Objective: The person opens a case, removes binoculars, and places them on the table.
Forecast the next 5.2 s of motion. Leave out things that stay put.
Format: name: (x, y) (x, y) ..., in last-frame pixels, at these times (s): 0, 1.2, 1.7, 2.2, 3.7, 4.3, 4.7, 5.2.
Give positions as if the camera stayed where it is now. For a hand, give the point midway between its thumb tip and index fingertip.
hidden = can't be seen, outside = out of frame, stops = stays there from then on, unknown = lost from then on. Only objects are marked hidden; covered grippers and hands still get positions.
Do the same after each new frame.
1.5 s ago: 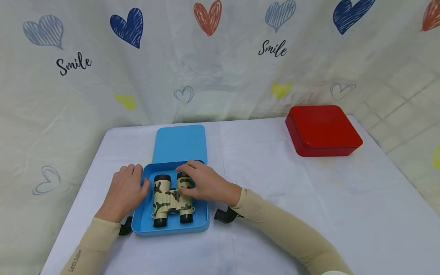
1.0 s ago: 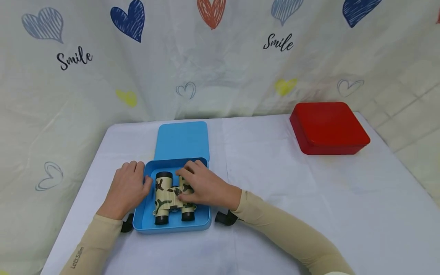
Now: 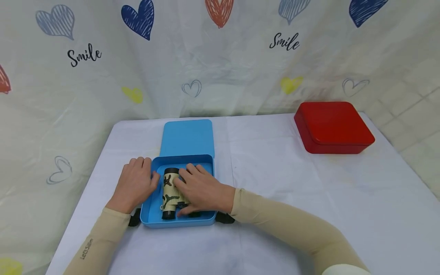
camouflage binoculars: (181, 194) (186, 195) (186, 196) (187, 194) (192, 185) (200, 185) (206, 183) (216, 179)
right hand: (184, 202) (185, 202) (184, 205) (185, 202) (192, 193) (201, 192) (209, 190) (219, 184)

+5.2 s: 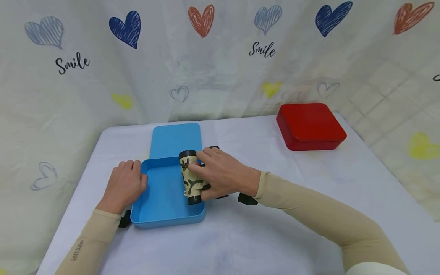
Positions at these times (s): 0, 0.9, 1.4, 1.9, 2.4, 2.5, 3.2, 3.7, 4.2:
camouflage binoculars: (202, 176) (216, 171) (223, 171) (229, 170) (230, 172) (230, 174) (226, 175) (223, 176) (222, 177)
right hand: (206, 180) (218, 177) (224, 176) (230, 176) (231, 178) (231, 179) (228, 179) (225, 181) (224, 181)

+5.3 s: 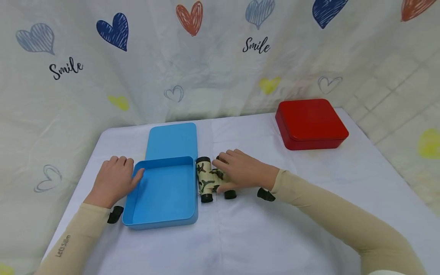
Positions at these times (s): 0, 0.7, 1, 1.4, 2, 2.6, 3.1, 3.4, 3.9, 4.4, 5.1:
left hand: (139, 171) (154, 138) (170, 122) (196, 106) (227, 107) (262, 114) (283, 121) (291, 126) (299, 133) (298, 136) (295, 140)
right hand: (223, 180) (268, 155) (288, 146) (311, 130) (332, 122) (340, 122) (343, 119) (341, 122) (338, 127) (338, 129) (333, 132)

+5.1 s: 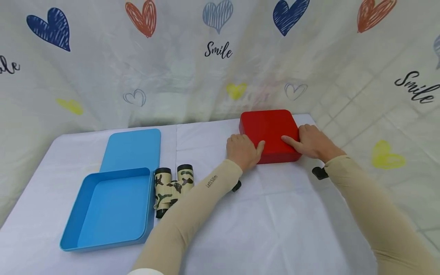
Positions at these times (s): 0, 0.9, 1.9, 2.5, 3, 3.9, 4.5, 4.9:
red tin box base: (271, 146) (267, 150) (261, 157) (259, 160) (258, 163) (257, 170) (256, 175) (256, 177)
red tin lid: (272, 131) (267, 135) (262, 141) (259, 145) (259, 147) (257, 155) (257, 160) (256, 162)
left hand: (259, 147) (253, 144) (248, 152) (245, 155) (245, 159) (242, 166) (241, 173) (240, 175)
right hand: (298, 139) (294, 142) (289, 148) (288, 152) (287, 154) (287, 162) (288, 168) (288, 170)

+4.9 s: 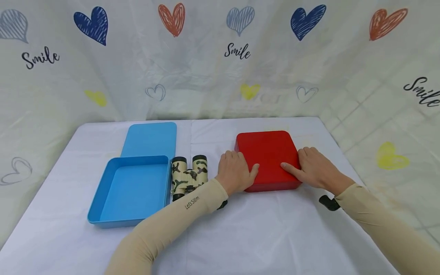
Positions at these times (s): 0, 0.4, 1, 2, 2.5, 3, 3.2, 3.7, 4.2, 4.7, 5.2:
red tin box base: (268, 171) (268, 173) (270, 179) (270, 192) (270, 193) (270, 193) (270, 193) (270, 193) (270, 193) (268, 194) (264, 194)
red tin lid: (269, 157) (269, 158) (270, 165) (270, 178) (271, 179) (271, 180) (271, 180) (271, 180) (272, 180) (269, 180) (265, 180)
left hand: (253, 168) (253, 170) (252, 176) (250, 190) (249, 192) (245, 167) (244, 163) (243, 166) (243, 169) (241, 171) (236, 171)
right hand: (298, 166) (299, 169) (301, 176) (304, 191) (305, 193) (306, 178) (304, 171) (305, 167) (302, 170) (299, 170) (294, 169)

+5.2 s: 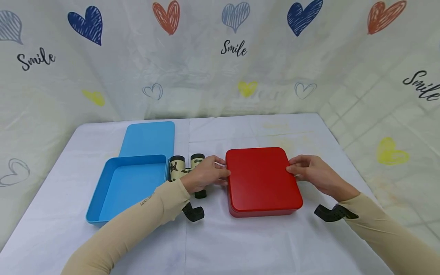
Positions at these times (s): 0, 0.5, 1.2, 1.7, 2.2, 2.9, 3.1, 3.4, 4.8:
red tin lid: (263, 178) (260, 179) (256, 180) (256, 179) (257, 178) (256, 172) (255, 169) (252, 164) (243, 143)
left hand: (234, 169) (232, 169) (228, 169) (228, 170) (229, 167) (228, 161) (227, 159) (223, 154) (216, 134)
right hand: (293, 167) (290, 168) (287, 169) (288, 170) (289, 169) (290, 161) (288, 157) (285, 153) (274, 133)

